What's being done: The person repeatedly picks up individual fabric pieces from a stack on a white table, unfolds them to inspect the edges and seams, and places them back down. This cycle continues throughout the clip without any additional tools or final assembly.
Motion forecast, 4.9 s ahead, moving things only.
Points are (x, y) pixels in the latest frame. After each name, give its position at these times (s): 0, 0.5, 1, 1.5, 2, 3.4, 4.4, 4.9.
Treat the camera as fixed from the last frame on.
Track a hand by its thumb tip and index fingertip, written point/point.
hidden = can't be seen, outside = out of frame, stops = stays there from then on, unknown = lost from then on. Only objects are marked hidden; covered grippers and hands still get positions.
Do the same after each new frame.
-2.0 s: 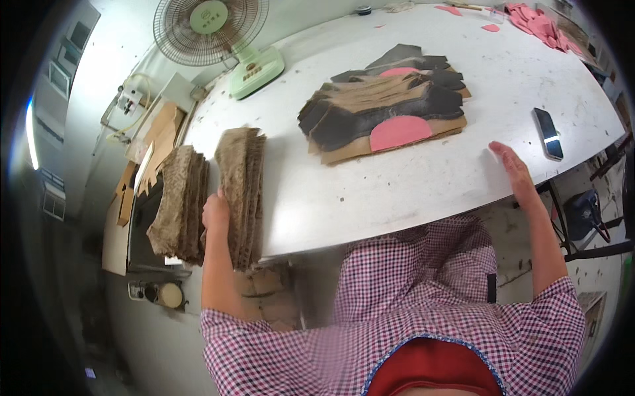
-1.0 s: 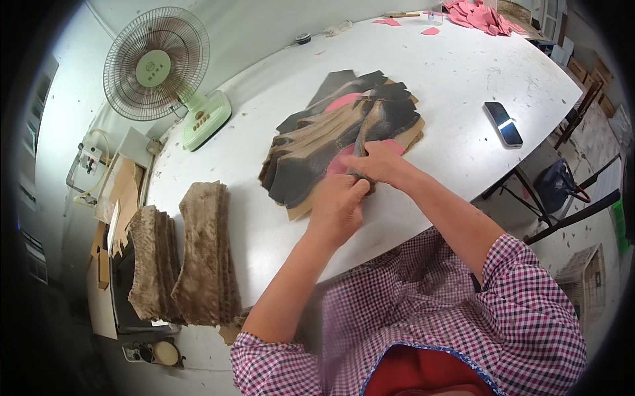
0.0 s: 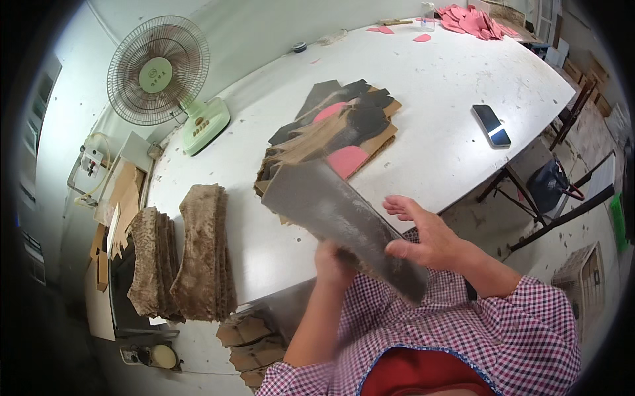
brown fur-lined shoe upper: (342, 223) (368, 219) (363, 233) (347, 231) (344, 234) (361, 246) (375, 270) (357, 267)
left hand: (338, 230)/(353, 215) (330, 259)/(346, 233) (355, 267)/(368, 235) (348, 269)/(359, 236) (364, 273)/(361, 240) (313, 238)/(328, 212) (335, 278)/(353, 244) (310, 280)/(329, 244)
right hand: (388, 245)/(389, 204) (411, 192)/(406, 195) (360, 232)/(357, 227) (397, 228)/(397, 215) (400, 236)/(397, 223) (405, 239)/(400, 231) (354, 219)/(350, 215) (389, 261)/(392, 246)

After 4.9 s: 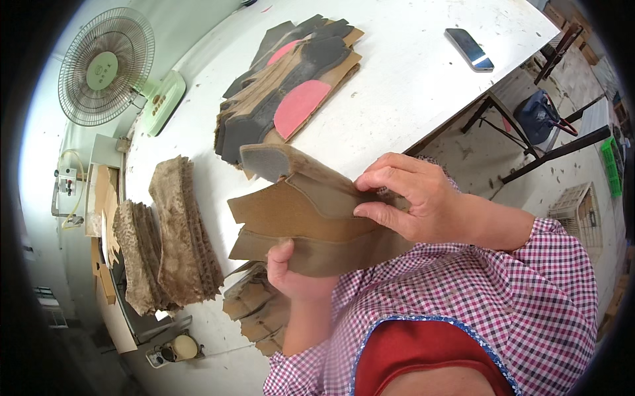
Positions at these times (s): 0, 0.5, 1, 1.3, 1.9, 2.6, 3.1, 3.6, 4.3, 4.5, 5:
brown fur-lined shoe upper: (332, 220) (335, 226) (339, 224) (342, 223) (348, 224) (349, 170) (325, 182) (321, 190) (294, 187) (297, 188) (289, 184)
left hand: (277, 246)/(292, 199) (288, 248)/(297, 202) (306, 244)/(316, 203) (313, 241)/(323, 203) (332, 243)/(341, 205) (398, 262)/(402, 232) (360, 251)/(359, 209) (356, 264)/(349, 207) (333, 241)/(317, 195) (334, 243)/(320, 197) (334, 251)/(322, 201)
right hand: (365, 210)/(365, 191) (375, 222)/(378, 210) (369, 216)/(375, 201) (369, 214)/(375, 201) (374, 216)/(384, 207) (356, 77)/(348, 98) (376, 152)/(362, 176) (376, 136)/(374, 137) (391, 144)/(388, 130) (380, 195)/(380, 179) (386, 220)/(386, 199)

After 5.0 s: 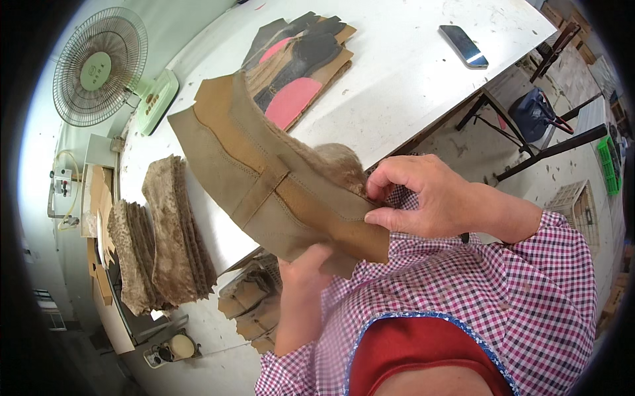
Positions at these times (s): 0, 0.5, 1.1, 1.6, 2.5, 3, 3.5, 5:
brown fur-lined shoe upper: (278, 183) (286, 182) (283, 182) (295, 182) (307, 162) (324, 155) (303, 140) (330, 173)
left hand: (325, 251)/(312, 200) (332, 239)/(315, 197) (345, 230)/(315, 197) (362, 233)/(343, 208) (387, 231)/(373, 209) (397, 235)/(386, 217) (316, 207)/(313, 183) (260, 186)/(254, 193)
right hand: (376, 219)/(376, 198) (381, 223)/(385, 213) (370, 213)/(377, 204) (370, 210)/(378, 202) (364, 173)/(369, 176) (362, 71)/(356, 84) (327, 34)/(323, 43) (339, 191)/(322, 169)

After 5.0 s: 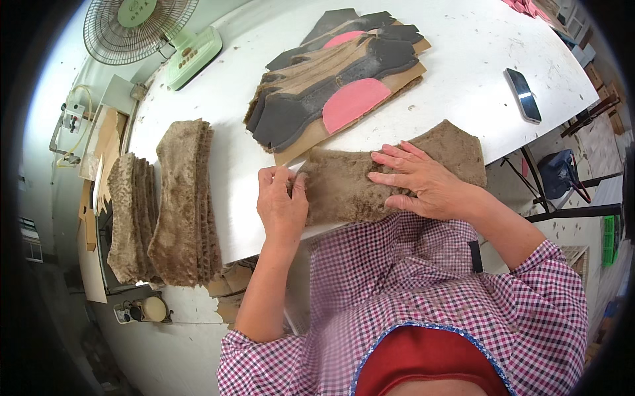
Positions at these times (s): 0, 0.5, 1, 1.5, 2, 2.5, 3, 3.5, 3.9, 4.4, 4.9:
brown fur-lined shoe upper: (382, 183) (394, 180) (406, 179) (409, 173) (402, 171) (390, 171) (387, 172) (369, 172) (366, 171) (190, 190) (177, 197)
left hand: (301, 176)/(293, 182) (304, 179)/(302, 174) (390, 163)/(387, 142) (388, 167)/(388, 149) (405, 165)/(413, 139) (450, 163)/(453, 132) (390, 172)/(372, 132) (325, 196)/(307, 160) (358, 147)/(337, 146) (166, 188)/(165, 201) (286, 112)/(265, 105)
right hand: (389, 204)/(375, 176) (389, 209)/(381, 171) (450, 156)/(452, 139) (469, 138)/(473, 138) (461, 136)/(462, 132) (465, 131)/(462, 119) (431, 165)/(436, 125) (431, 159)/(436, 123) (478, 117)/(459, 104) (464, 133)/(451, 126) (351, 92)/(349, 94)

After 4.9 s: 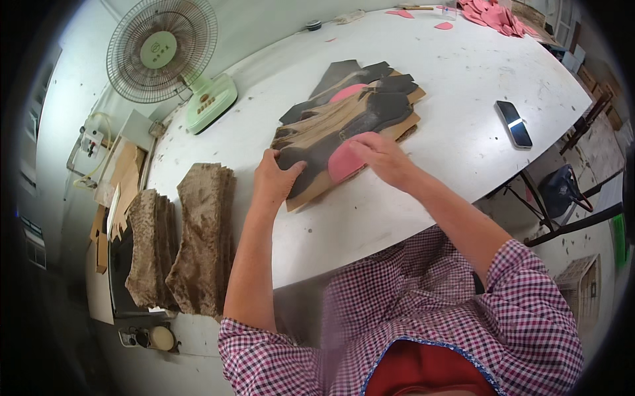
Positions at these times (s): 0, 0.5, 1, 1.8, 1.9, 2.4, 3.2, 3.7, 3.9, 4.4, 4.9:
brown fur-lined shoe upper: (339, 150) (354, 153) (432, 192) (375, 213) (380, 213) (374, 230) (360, 232) (372, 238) (372, 237) (367, 244) (382, 260)
left hand: (301, 164)/(281, 157) (344, 175)/(347, 168) (363, 190)/(366, 165) (355, 244)/(362, 219) (355, 256)/(364, 224) (378, 275)/(389, 236) (371, 279)/(378, 239) (379, 279)/(383, 242) (345, 278)/(361, 236) (320, 243)/(339, 211) (325, 279)/(347, 237)
right hand: (356, 147)/(355, 148) (358, 148)/(365, 157) (461, 184)/(439, 184) (438, 193)/(434, 199) (438, 192)/(432, 200) (390, 225)/(383, 223) (430, 250)/(429, 239) (431, 247)/(433, 241) (434, 248)/(437, 242) (429, 244)/(423, 232) (426, 188)/(408, 191)

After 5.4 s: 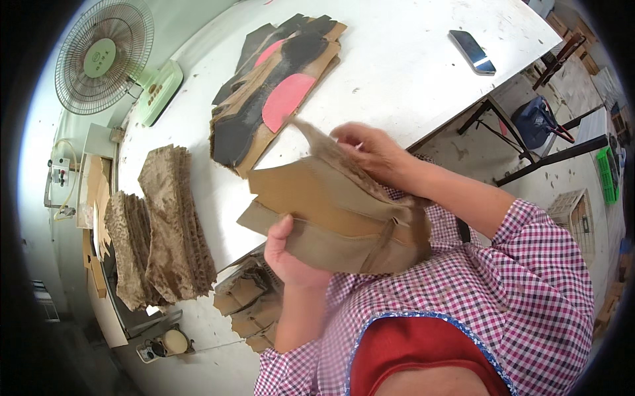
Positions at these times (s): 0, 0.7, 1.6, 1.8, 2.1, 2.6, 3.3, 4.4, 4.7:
brown fur-lined shoe upper: (342, 213) (329, 220) (339, 217) (344, 221) (347, 219) (351, 194) (357, 157) (305, 188) (311, 188)
left hand: (280, 224)/(292, 185) (270, 243)/(282, 194) (301, 230)/(318, 196) (311, 232)/(328, 197) (318, 229)/(336, 193) (312, 205)/(332, 171) (360, 209)/(335, 176) (336, 251)/(326, 203) (338, 261)/(325, 211)
right hand: (337, 147)/(337, 142) (372, 221)/(372, 205) (368, 205)/(376, 196) (370, 211)/(382, 202) (372, 197)/(387, 194) (371, 156)/(395, 165) (375, 73)/(374, 103) (367, 153)/(349, 177) (374, 123)/(372, 126)

